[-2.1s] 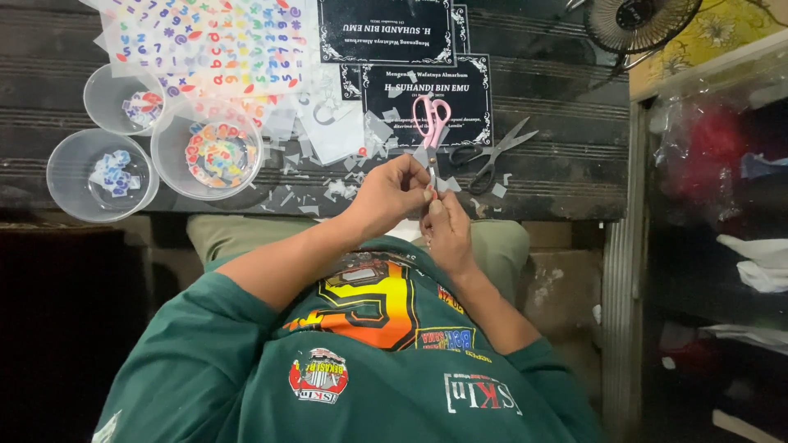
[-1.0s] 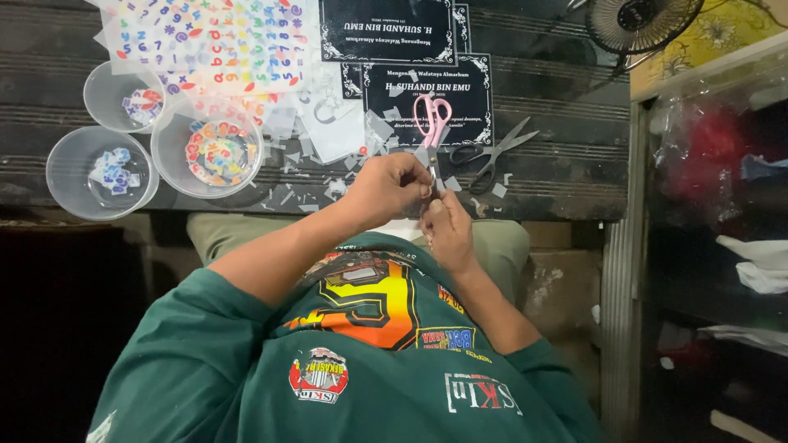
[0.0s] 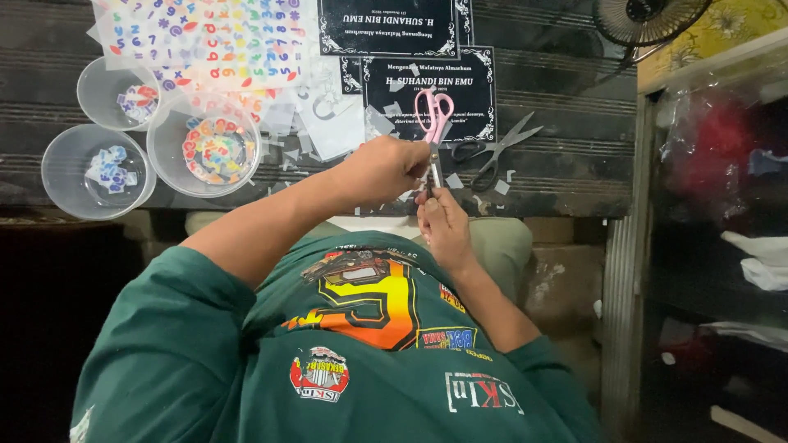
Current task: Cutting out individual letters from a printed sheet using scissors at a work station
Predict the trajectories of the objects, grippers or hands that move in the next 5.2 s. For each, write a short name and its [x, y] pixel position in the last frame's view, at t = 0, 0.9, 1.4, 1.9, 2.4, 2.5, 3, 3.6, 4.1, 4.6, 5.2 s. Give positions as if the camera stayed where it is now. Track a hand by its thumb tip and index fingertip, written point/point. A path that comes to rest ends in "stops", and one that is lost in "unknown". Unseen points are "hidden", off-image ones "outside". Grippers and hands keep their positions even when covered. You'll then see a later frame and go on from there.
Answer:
purple-handled scissors: [430, 197] [440, 190] [435, 197] [411, 196] [411, 195] [412, 195] [413, 196] [413, 196] [413, 197] [442, 194] [446, 192]
small red letter cutout: [422, 187] [415, 190] [411, 190] [399, 186] [401, 187] [402, 188] [405, 191] [405, 192] [404, 191] [336, 179] hidden
left hand: [412, 179]/[416, 174] [397, 195]/[398, 186] [409, 189]/[408, 195] [392, 179]/[396, 188] [396, 180]/[398, 190] [393, 181]/[395, 190] [400, 184]/[401, 193] [400, 184]/[401, 192] [396, 180]/[392, 187] [329, 175]/[334, 179] [228, 149]/[202, 132]
right hand: [431, 199]/[416, 206] [420, 187]/[428, 175] [413, 192]/[426, 183] [414, 196]/[403, 224] [416, 196]/[405, 217] [418, 195]/[405, 218] [418, 195]/[405, 217] [416, 193]/[404, 216] [417, 197]/[405, 210] [450, 195]/[435, 197] [455, 191]/[443, 193]

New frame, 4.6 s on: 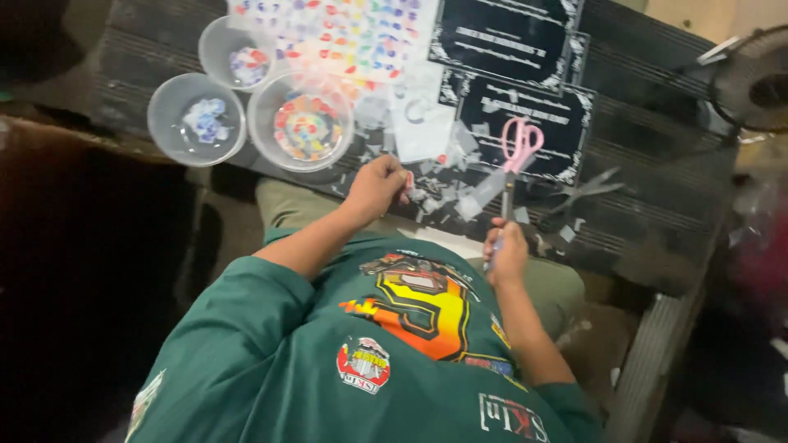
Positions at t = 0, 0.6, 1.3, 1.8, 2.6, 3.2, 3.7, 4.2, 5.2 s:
left hand: [404, 175]/[406, 180] [313, 124]/[295, 103] [230, 184]/[245, 189] [209, 132]/[228, 133] [217, 180]/[216, 174] [230, 201]/[226, 199] [376, 158]/[369, 150] [428, 164]/[419, 129] [427, 153]/[424, 143]
right hand: [510, 225]/[494, 222] [514, 221]/[501, 220] [506, 227]/[496, 228] [496, 224]/[484, 229] [495, 229]/[485, 231] [496, 226]/[491, 228] [504, 222]/[497, 223] [491, 229]/[486, 227] [488, 229]/[482, 227]

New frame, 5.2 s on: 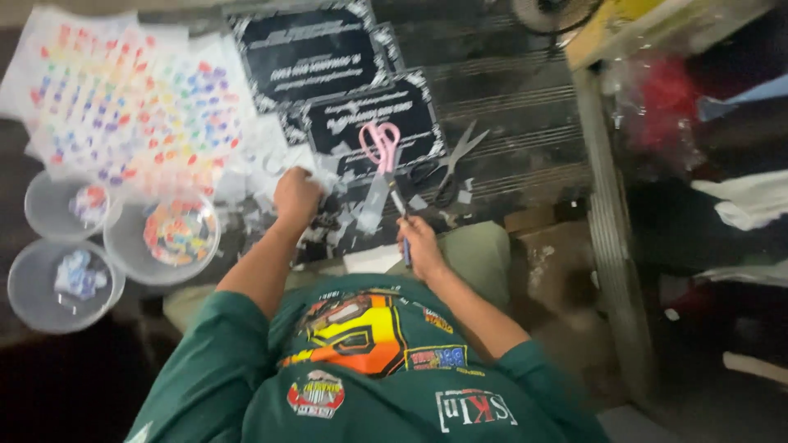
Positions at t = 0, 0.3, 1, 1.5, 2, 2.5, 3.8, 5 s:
purple-handled scissors: [403, 217] [403, 217] [391, 233] [392, 242] [393, 243] [395, 241] [392, 249] [393, 248]
translucent sheet piece with red letter: hidden [327, 180] [358, 206] [369, 221] [375, 224] [375, 226] [380, 230] [380, 232]
left hand: [316, 186]/[309, 178] [321, 187]/[320, 186] [356, 215]/[353, 209] [359, 227]/[361, 221] [368, 229]/[365, 226] [369, 229]/[366, 225] [371, 239]/[370, 234] [372, 238]/[372, 235]
right hand: [403, 223]/[399, 224] [399, 227]/[395, 226] [393, 237]/[373, 244] [398, 248]/[380, 254] [398, 246]/[380, 257] [398, 245]/[384, 256] [396, 253]/[382, 265] [395, 254]/[384, 266]

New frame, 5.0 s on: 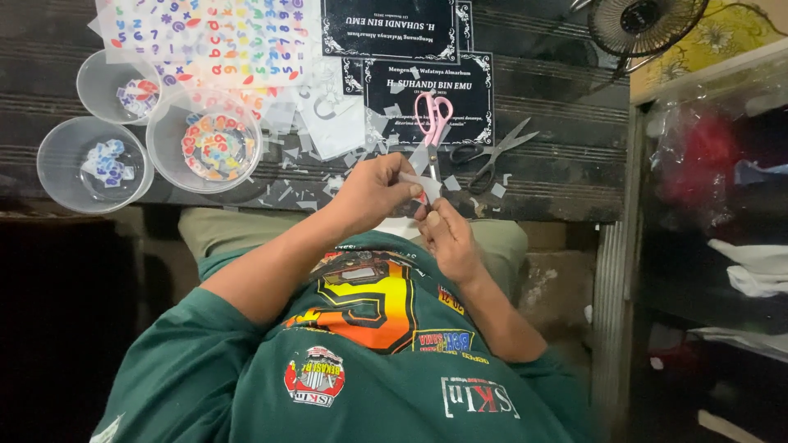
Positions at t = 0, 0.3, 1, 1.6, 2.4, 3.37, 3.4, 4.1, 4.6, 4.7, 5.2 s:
left hand: [415, 190]/[414, 187] [415, 192]/[414, 189] [420, 187]/[418, 187] [423, 187]/[419, 187] [421, 191]/[419, 190] [416, 191]/[415, 176] [417, 191]/[416, 172] [429, 192]/[423, 193] [427, 186]/[427, 191] stops
right hand: [431, 213]/[415, 223] [429, 215]/[414, 225] [434, 205]/[420, 222] [437, 203]/[422, 222] [436, 204]/[423, 225] [436, 206]/[424, 227] [437, 206]/[425, 226] [447, 201]/[429, 221] stops

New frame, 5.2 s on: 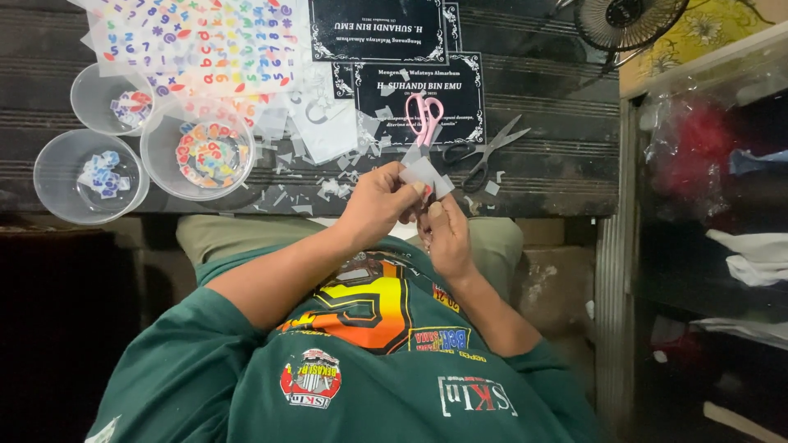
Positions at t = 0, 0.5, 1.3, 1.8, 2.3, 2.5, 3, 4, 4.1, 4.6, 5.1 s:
purple-handled scissors: [432, 201] [433, 202] [433, 206] [430, 207] [431, 208] [430, 208] [431, 204] [415, 205] [417, 205] [425, 202] [428, 202]
left hand: [421, 186]/[422, 191] [419, 189]/[421, 195] [419, 191]/[415, 195] [419, 192]/[420, 195] [422, 196]/[422, 201] [420, 196]/[421, 202] [421, 195]/[419, 192] [400, 174]/[400, 169] [406, 180]/[405, 174] [417, 194]/[410, 185] [421, 195]/[415, 188]
right hand: [435, 199]/[422, 223] [436, 201]/[422, 224] [435, 204]/[424, 227] [432, 206]/[420, 227] [434, 209]/[419, 228] [432, 208]/[420, 228] [433, 202]/[418, 228] [422, 205]/[404, 226] [422, 202]/[404, 228] [428, 199]/[414, 226] [430, 201]/[416, 225]

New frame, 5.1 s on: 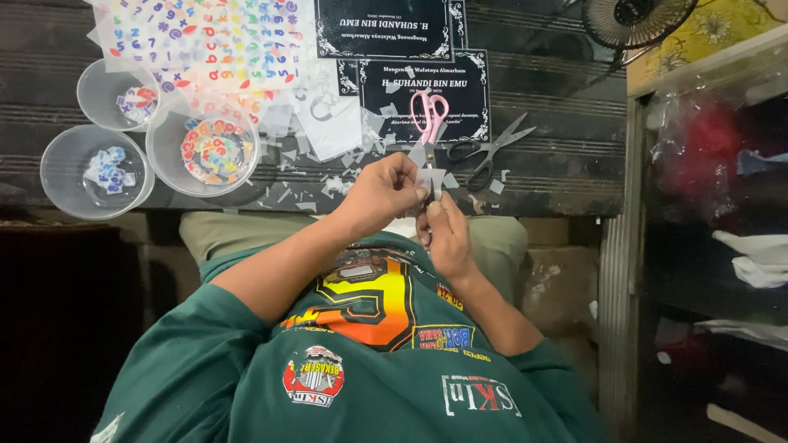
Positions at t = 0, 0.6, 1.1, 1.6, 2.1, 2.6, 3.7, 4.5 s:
purple-handled scissors: [432, 201] [434, 202] [432, 205] [433, 204] [433, 204] [433, 205] [427, 225] [428, 217]
translucent sheet piece with red letter: [430, 181] [431, 182] [428, 184] [430, 187] [431, 186] [430, 187] [415, 164] [428, 177]
left hand: [426, 194]/[419, 187] [429, 197]/[421, 189] [426, 197]/[419, 185] [426, 200]/[416, 187] [428, 204]/[420, 191] [423, 203]/[422, 191] [400, 162]/[408, 153] [407, 176]/[412, 170]
right hand: [435, 199]/[419, 223] [435, 200]/[419, 221] [431, 203]/[420, 227] [432, 203]/[420, 228] [435, 205]/[422, 228] [437, 207]/[422, 226] [432, 220]/[412, 216] [434, 207]/[412, 215]

